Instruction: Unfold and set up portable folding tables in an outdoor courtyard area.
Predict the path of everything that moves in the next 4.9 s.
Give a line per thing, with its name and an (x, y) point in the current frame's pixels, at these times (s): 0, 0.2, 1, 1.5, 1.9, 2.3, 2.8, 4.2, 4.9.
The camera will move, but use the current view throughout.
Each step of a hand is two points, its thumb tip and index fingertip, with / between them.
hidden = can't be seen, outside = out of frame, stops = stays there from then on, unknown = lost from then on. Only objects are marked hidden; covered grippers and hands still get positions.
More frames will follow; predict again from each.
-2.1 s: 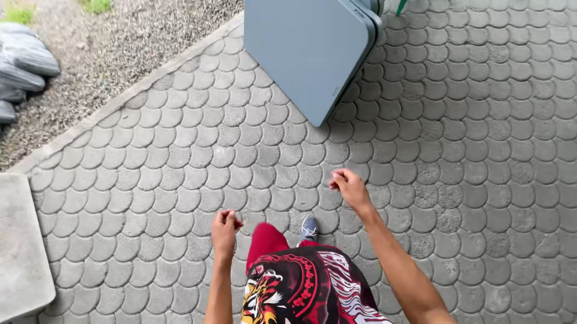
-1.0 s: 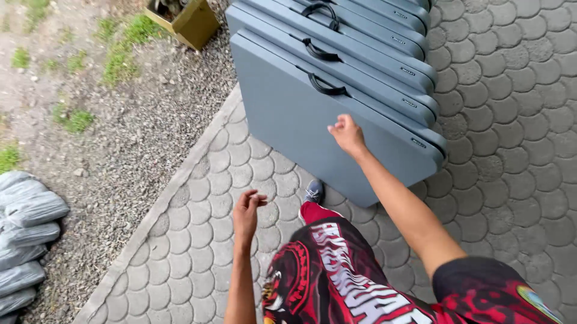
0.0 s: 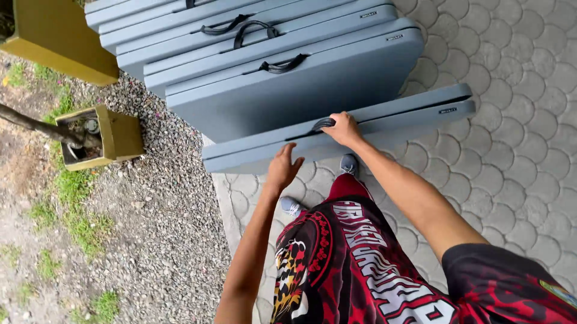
gray folding table with black handle: (335, 135) (338, 156) (320, 164) (321, 162) (331, 173) (354, 218) (423, 289) outside outside
left hand: (303, 159)/(295, 145) (307, 176)/(307, 147) (317, 146)/(311, 138) (326, 151)/(325, 147) (346, 181)/(348, 177) (416, 281)/(427, 273) outside outside outside
right hand: (324, 127)/(333, 130) (317, 143)/(329, 148) (321, 139)/(321, 137) (324, 125)/(322, 133) (355, 156)/(349, 166) (435, 265)/(425, 258) outside outside outside

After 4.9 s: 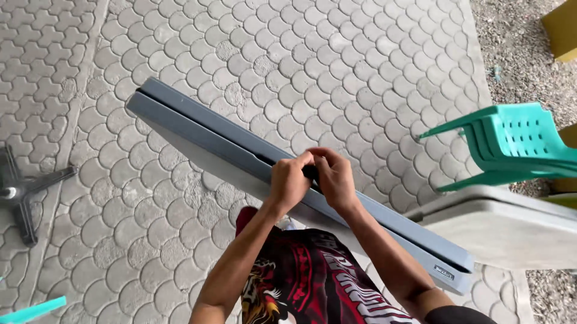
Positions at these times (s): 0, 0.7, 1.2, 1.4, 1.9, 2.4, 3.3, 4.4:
gray folding table with black handle: (293, 184) outside outside outside outside outside outside outside
left hand: (310, 171)/(311, 170) outside outside outside outside outside outside outside
right hand: (318, 158)/(306, 152) outside outside outside outside outside outside outside

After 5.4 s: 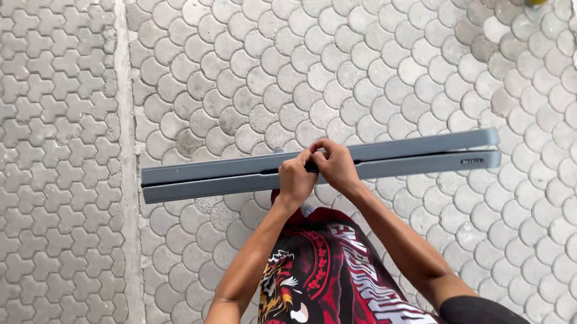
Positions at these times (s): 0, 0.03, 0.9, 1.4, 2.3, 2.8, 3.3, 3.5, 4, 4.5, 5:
gray folding table with black handle: (320, 167) (315, 155) (282, 67) (287, 66) (279, 72) (280, 65) (276, 55) (275, 52) (269, 37) (308, 11) (308, 38)
left hand: (315, 157)/(309, 163) (311, 149)/(306, 153) (279, 65)/(276, 64) (276, 79)/(271, 58) (290, 83)/(268, 57) (290, 82)/(267, 52) (288, 79)/(260, 47) (288, 74)/(260, 41) (284, 51)/(256, 24) (329, 39)/(306, 55) (371, 34)/(345, 61)
right hand: (315, 153)/(308, 150) (312, 144)/(304, 141) (295, 49)/(295, 48) (317, 66)/(331, 39) (316, 69)/(337, 67) (316, 69)/(330, 44) (345, 40)/(347, 26) (354, 40)/(356, 23) (347, 21)/(350, 12) outside (390, 20)/(355, 9)

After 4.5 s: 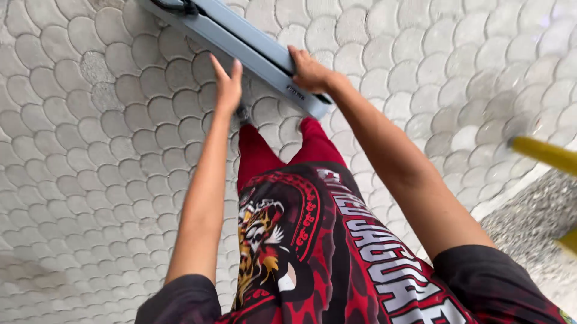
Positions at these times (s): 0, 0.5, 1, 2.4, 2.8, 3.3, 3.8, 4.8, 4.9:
gray folding table with black handle: (212, 25) (213, 37) (221, 52) (193, 85) (194, 97) (174, 65) (162, 58) (167, 27) (170, 21)
left hand: (239, 65)/(209, 57) (290, 95)/(255, 92) (281, 115)/(247, 109) (242, 179)/(212, 174) (234, 181)/(207, 178) (246, 163)/(221, 181) (307, 16)/(295, 31) outside outside
right hand: (300, 78)/(290, 46) (300, 107)/(279, 64) (304, 131)/(284, 94) (320, 59)/(300, 25) (337, 42)/(324, 15) (333, 47)/(331, 20) (334, 45)/(326, 24) outside outside

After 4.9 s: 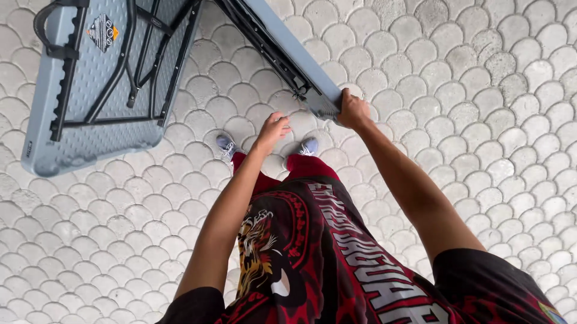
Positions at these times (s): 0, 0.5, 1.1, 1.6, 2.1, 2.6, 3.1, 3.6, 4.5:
gray folding table with black handle: (171, 40) (170, 12) (170, 12) outside outside (152, 7) (145, 21) (151, 49) (123, 90)
left hand: (288, 115)/(280, 112) (221, 125)/(221, 120) (143, 79)/(144, 76) outside outside outside outside outside (56, 117)/(31, 110)
right hand: (337, 114)/(343, 96) (247, 134)/(243, 122) (175, 80)/(182, 68) outside outside outside outside (248, 52)/(253, 58) (261, 163)/(266, 167)

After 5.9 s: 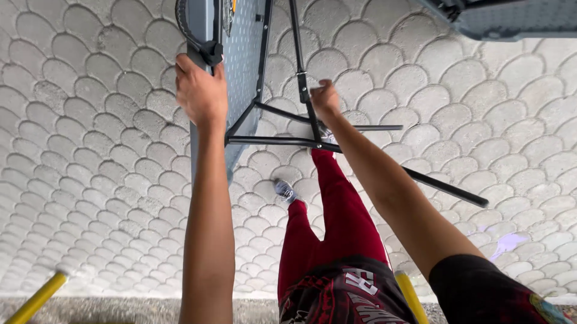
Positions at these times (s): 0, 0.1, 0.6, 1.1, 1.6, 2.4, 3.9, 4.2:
gray folding table with black handle: (242, 50) (241, 50) (241, 44) (249, 27) (248, 14) (234, 21) (239, 15) (262, 18)
left hand: (217, 62)/(191, 62) (218, 58)/(192, 59) (219, 68)/(183, 61) (222, 79)/(189, 72) (207, 74)/(162, 55) (203, 109)/(164, 91) (208, 111)/(164, 83) (218, 174)/(194, 151)
right hand: (316, 89)/(320, 82) (307, 78)/(318, 69) (298, 62)/(301, 67) (338, 95)/(341, 88) (372, 217)/(374, 205) (323, 159)/(328, 151) (351, 245)/(353, 231) (364, 310)/(363, 293)

